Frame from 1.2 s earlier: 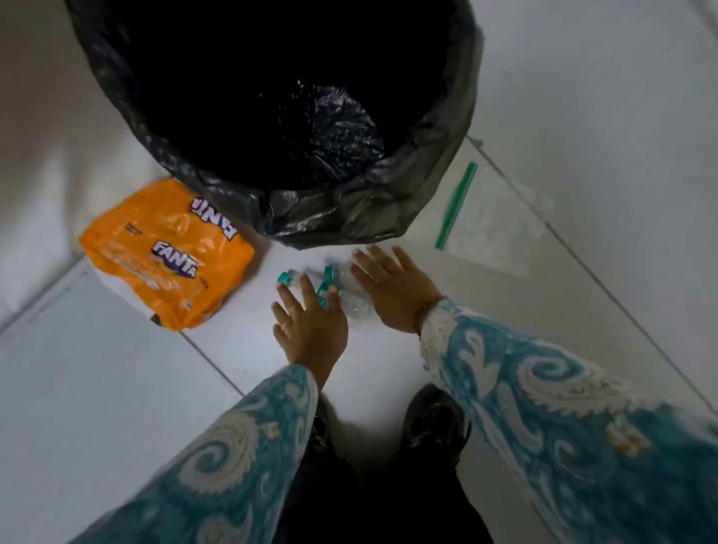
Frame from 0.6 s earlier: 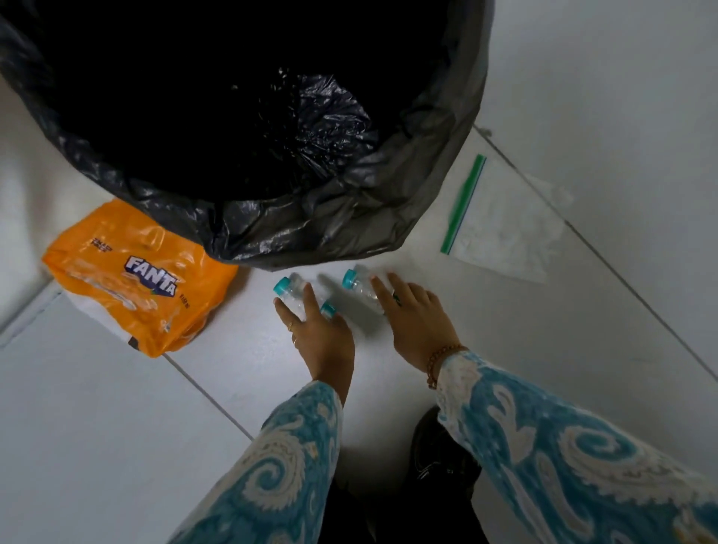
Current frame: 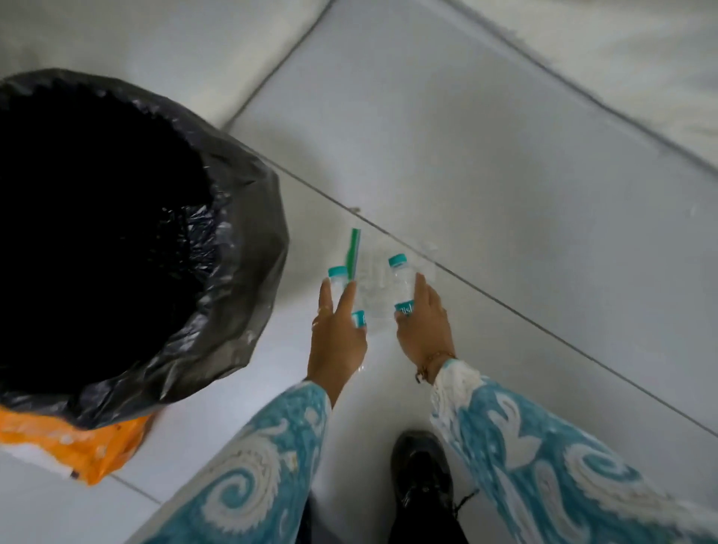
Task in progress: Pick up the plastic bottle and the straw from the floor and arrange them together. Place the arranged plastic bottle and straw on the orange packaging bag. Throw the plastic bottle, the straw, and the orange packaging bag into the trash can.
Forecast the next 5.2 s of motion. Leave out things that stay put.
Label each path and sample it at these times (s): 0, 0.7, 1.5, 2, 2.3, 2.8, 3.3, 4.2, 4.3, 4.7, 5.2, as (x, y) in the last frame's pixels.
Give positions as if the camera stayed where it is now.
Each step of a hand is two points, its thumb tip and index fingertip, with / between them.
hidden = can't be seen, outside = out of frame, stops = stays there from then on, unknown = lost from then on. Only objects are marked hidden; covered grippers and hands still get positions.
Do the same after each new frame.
small clear bottle with teal cap: (347, 307) (374, 274) (367, 323) (151, 503) outside (30, 415) (36, 411) (67, 439) (71, 438) (69, 455) outside
small clear bottle with teal cap: (407, 297) (408, 275) (402, 316) (213, 486) (35, 542) (69, 419) (80, 417) (94, 425) (98, 425) (94, 442) outside
clear zip bag with green strip: (384, 269) (384, 269) (383, 310) (191, 467) (10, 517) (59, 393) (56, 395) (78, 415) (82, 415) (84, 429) outside
orange Fanta packaging bag: (79, 440) (79, 440) (79, 440) (79, 440) (79, 440) (79, 440) (79, 440) (95, 423) (98, 422) (99, 435) outside
left hand: (363, 323)/(350, 276) (381, 275)/(352, 253) (371, 326)/(346, 313) (167, 490)/(139, 464) outside (33, 423)/(31, 383) (33, 401)/(27, 365) (72, 442)/(45, 406) (78, 440)/(46, 406) (73, 456)/(52, 418) outside
right hand: (400, 312)/(418, 272) (402, 280)/(430, 263) (392, 316)/(398, 325) (195, 477)/(221, 468) outside/(35, 525) (46, 420)/(94, 403) (71, 423)/(123, 386) (97, 414)/(148, 376) (99, 414)/(151, 375) (91, 438)/(141, 391) outside

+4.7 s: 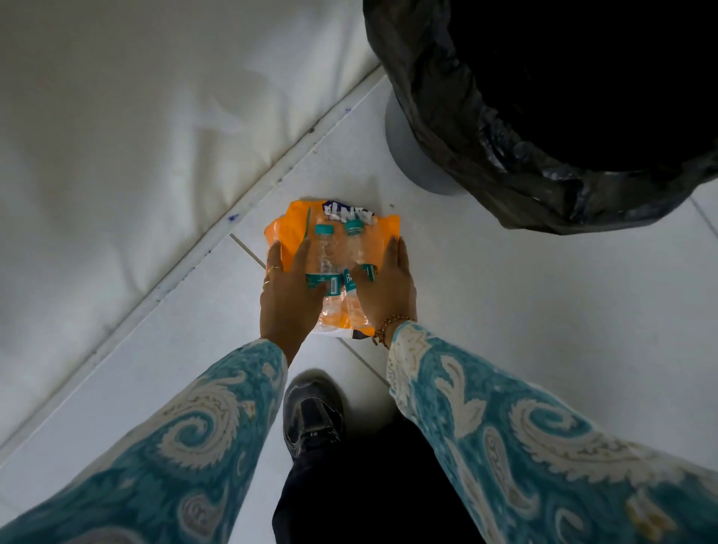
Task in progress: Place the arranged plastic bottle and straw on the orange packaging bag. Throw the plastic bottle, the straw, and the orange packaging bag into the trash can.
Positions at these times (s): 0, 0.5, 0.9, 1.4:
small clear bottle with teal cap: (325, 276) (286, 303) hidden outside
small clear bottle with teal cap: (359, 269) (338, 289) hidden hidden
clear zip bag with green strip: (342, 255) (314, 272) hidden outside
orange Fanta packaging bag: (335, 267) (304, 291) (354, 177) outside
left hand: (324, 279)/(303, 236) (282, 305)/(237, 229) unknown
right hand: (355, 264)/(396, 233) (330, 280)/(381, 208) unknown

